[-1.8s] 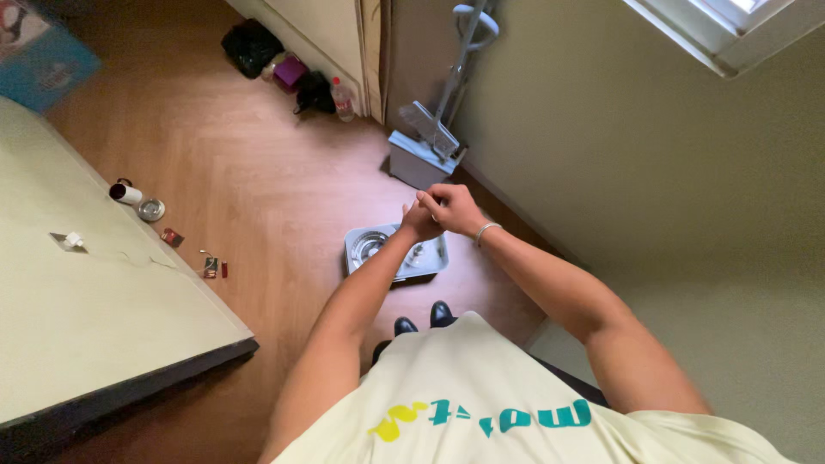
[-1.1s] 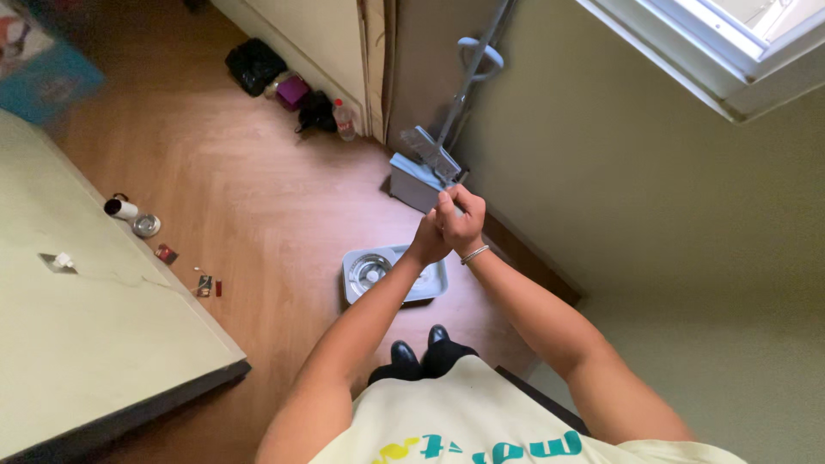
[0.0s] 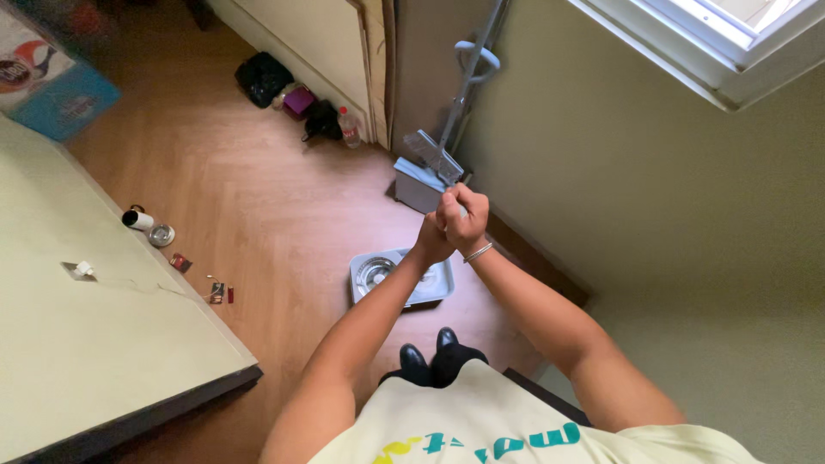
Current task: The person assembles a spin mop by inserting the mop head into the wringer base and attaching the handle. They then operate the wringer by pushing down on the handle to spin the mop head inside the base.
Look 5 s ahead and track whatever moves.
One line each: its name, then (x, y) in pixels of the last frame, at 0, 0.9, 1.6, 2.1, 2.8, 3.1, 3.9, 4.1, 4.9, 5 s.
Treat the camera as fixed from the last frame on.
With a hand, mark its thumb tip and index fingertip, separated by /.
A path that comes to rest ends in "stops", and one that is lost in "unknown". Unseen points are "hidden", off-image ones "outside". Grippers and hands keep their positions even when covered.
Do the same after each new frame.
spin mop with metal pole and white grip: (441, 242) (440, 266) (428, 270) (438, 269) (431, 276) (446, 265) (438, 264) (438, 273) (441, 248) (434, 269)
left hand: (466, 227)/(461, 219) (487, 214)/(476, 218) (449, 243)/(446, 233) (480, 215)/(476, 210) (469, 237)/(465, 222) (492, 206)/(481, 205) (463, 237)/(461, 228) (478, 211)/(472, 210) (458, 242)/(451, 225) (460, 240)/(456, 223)
right hand: (447, 195)/(449, 212) (449, 182)/(469, 210) (420, 226)/(435, 238) (442, 177)/(463, 206) (425, 220)/(445, 232) (457, 165)/(481, 197) (430, 218)/(442, 234) (441, 190)/(463, 211) (426, 228)/(438, 235) (422, 231)/(440, 236)

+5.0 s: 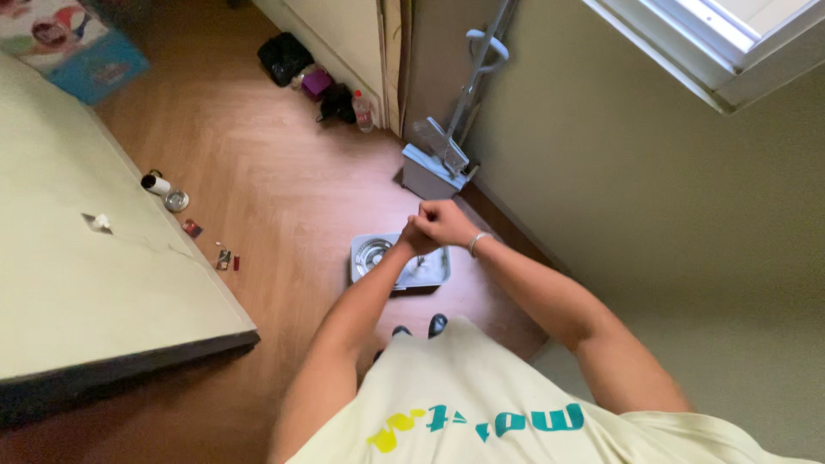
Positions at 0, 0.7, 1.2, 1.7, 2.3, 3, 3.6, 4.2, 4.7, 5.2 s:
spin mop with metal pole and white grip: (421, 255) (436, 230) (433, 236) (438, 227) (434, 229) (437, 241) (444, 221) (439, 244) (444, 218) (442, 242)
left hand: (451, 232)/(448, 215) (454, 216)/(446, 218) (468, 194)/(461, 184) (457, 216)/(453, 214) (462, 194)/(458, 178) (450, 236)/(449, 231) (469, 201)/(465, 198) (455, 241)/(446, 220) (467, 200)/(461, 201) (455, 239)/(455, 229)
right hand: (410, 216)/(428, 222) (429, 190)/(438, 209) (433, 169)/(445, 186) (433, 184)/(439, 208) (426, 163)/(441, 185) (430, 213)/(438, 227) (437, 160)/(451, 190) (422, 225)/(434, 235) (431, 164)/(445, 191) (434, 214)/(442, 228)

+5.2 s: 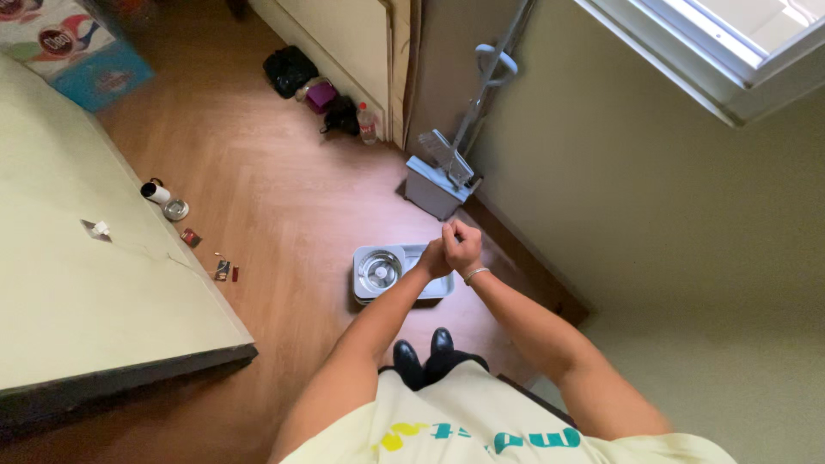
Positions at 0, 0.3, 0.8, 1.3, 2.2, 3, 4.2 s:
spin mop with metal pole and white grip: (451, 253) (440, 265) (449, 240) (427, 261) (446, 251) (442, 235) (449, 241)
left hand: (463, 250)/(463, 240) (474, 226)/(473, 219) (464, 236)/(463, 230) (463, 231)/(462, 217) (459, 250)/(460, 241) (453, 221)/(453, 225) (462, 233)/(459, 227)
right hand: (445, 224)/(453, 238) (442, 195)/(460, 215) (450, 202)/(450, 227) (423, 211)/(443, 225) (441, 216)/(446, 238) (441, 194)/(446, 215) (448, 205)/(448, 227)

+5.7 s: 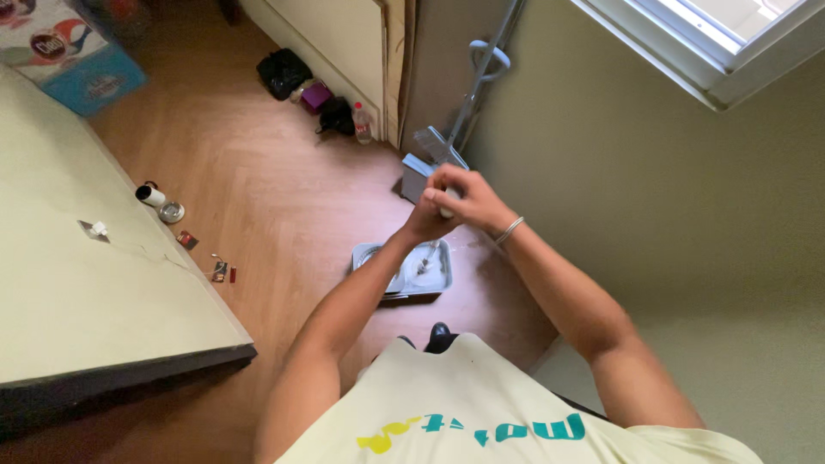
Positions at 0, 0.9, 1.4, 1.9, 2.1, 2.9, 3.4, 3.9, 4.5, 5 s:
spin mop with metal pole and white grip: (437, 240) (428, 243) (441, 231) (450, 244) (437, 258) (449, 243) (442, 239) (441, 238) (443, 224) (445, 218)
left hand: (462, 216)/(458, 192) (447, 241)/(444, 226) (479, 199)/(476, 176) (456, 248)/(454, 240) (465, 226)/(465, 215) (458, 243)/(457, 232) (474, 205)/(469, 196) (454, 237)/(449, 222) (476, 192)/(466, 175) (455, 218)/(444, 203)
right hand: (431, 191)/(438, 195) (421, 216)/(432, 221) (460, 152)/(466, 176) (446, 221)/(453, 232) (439, 209)/(452, 218) (445, 214)/(451, 228) (464, 164)/(463, 192) (436, 207)/(440, 219) (452, 149)/(463, 172) (433, 192)/(443, 203)

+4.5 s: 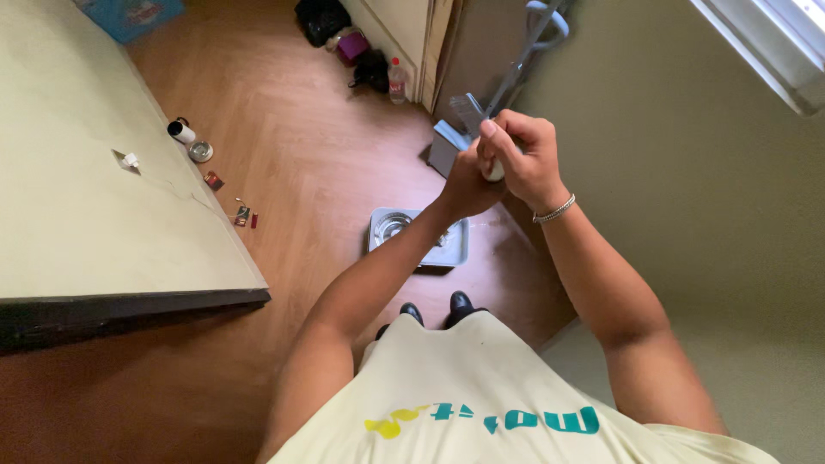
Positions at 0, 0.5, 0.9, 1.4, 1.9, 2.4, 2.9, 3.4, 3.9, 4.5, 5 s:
spin mop with metal pole and white grip: (464, 209) (467, 200) (452, 226) (481, 184) (463, 203) (476, 222) (478, 218) (483, 203) (480, 213) (466, 213) (476, 217)
left hand: (504, 178)/(496, 158) (478, 200)/(469, 183) (462, 216)/(455, 199) (491, 165)/(483, 158) (470, 210)/(459, 196) (399, 226)/(391, 223) (464, 252)/(445, 211) (507, 181)/(494, 180) (489, 212)/(487, 204) (511, 178)/(506, 170) (484, 220)/(485, 210)
right hand: (485, 131)/(493, 158) (459, 172)/(468, 185) (439, 205)/(450, 209) (473, 131)/(481, 147) (450, 184)/(460, 190) (453, 199)/(461, 201) (458, 214)/(467, 217) (493, 139)/(507, 168) (479, 181)/(483, 200) (503, 123)/(502, 149) (468, 193)/(477, 202)

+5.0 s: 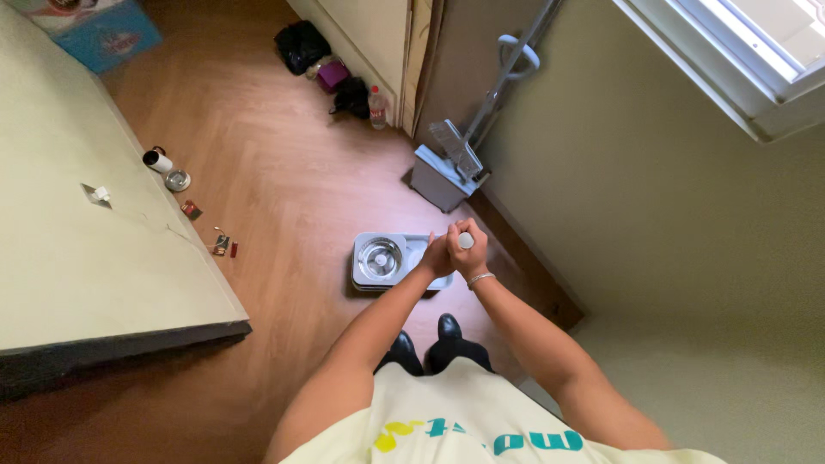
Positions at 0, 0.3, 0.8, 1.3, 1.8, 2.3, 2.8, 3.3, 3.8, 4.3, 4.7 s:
spin mop with metal pole and white grip: (458, 249) (438, 254) (457, 229) (437, 258) (456, 229) (446, 247) (441, 246) (449, 247) (454, 227) (485, 212) (474, 187)
left hand: (465, 250)/(467, 240) (465, 222)/(462, 209) (481, 213)/(478, 199) (461, 234)/(458, 222) (483, 218)/(478, 212) (459, 242)/(455, 228) (477, 212)/(473, 206) (459, 246)/(459, 236) (463, 235)/(457, 226) (476, 221)/(467, 230) (476, 207)/(469, 203)
right hand: (448, 227)/(457, 235) (439, 212)/(449, 209) (467, 176)/(472, 199) (436, 222)/(450, 231) (468, 172)/(466, 202) (440, 220)/(444, 233) (462, 164)/(457, 199) (442, 220)/(448, 231) (444, 181)/(460, 198) (567, 54)/(563, 70) (445, 197)/(453, 194)

